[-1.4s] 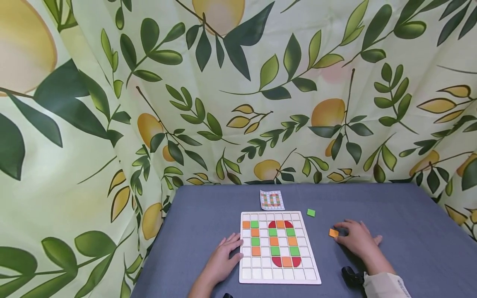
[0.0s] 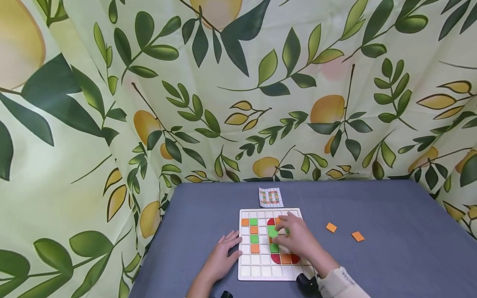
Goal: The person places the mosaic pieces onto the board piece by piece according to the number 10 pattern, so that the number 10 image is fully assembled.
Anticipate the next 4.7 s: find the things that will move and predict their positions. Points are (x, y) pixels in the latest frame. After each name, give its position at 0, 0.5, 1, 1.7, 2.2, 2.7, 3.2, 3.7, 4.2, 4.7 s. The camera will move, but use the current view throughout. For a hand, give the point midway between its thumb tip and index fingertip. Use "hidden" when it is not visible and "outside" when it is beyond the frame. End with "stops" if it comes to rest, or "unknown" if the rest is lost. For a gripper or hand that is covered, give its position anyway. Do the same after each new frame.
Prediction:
green square mosaic tile: (273, 234) (255, 259) stops
orange square mosaic tile: (331, 228) (331, 228) (331, 228) (331, 228) (330, 229) (329, 227) (282, 235) (247, 258) stops
right hand: (278, 239) (260, 264) (260, 264) (327, 228) (335, 233) (335, 233) (287, 241) (251, 262) stops

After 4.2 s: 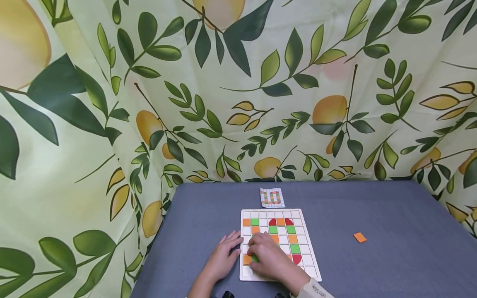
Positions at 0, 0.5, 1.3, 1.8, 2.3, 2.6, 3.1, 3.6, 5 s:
orange square mosaic tile: (360, 238) (360, 238) (360, 238) (360, 237) (359, 237) (359, 237) (359, 236) (347, 234) hidden
right hand: (251, 263) (250, 264) (259, 254) (339, 227) (362, 239) (364, 242) (365, 243) (351, 239) unknown

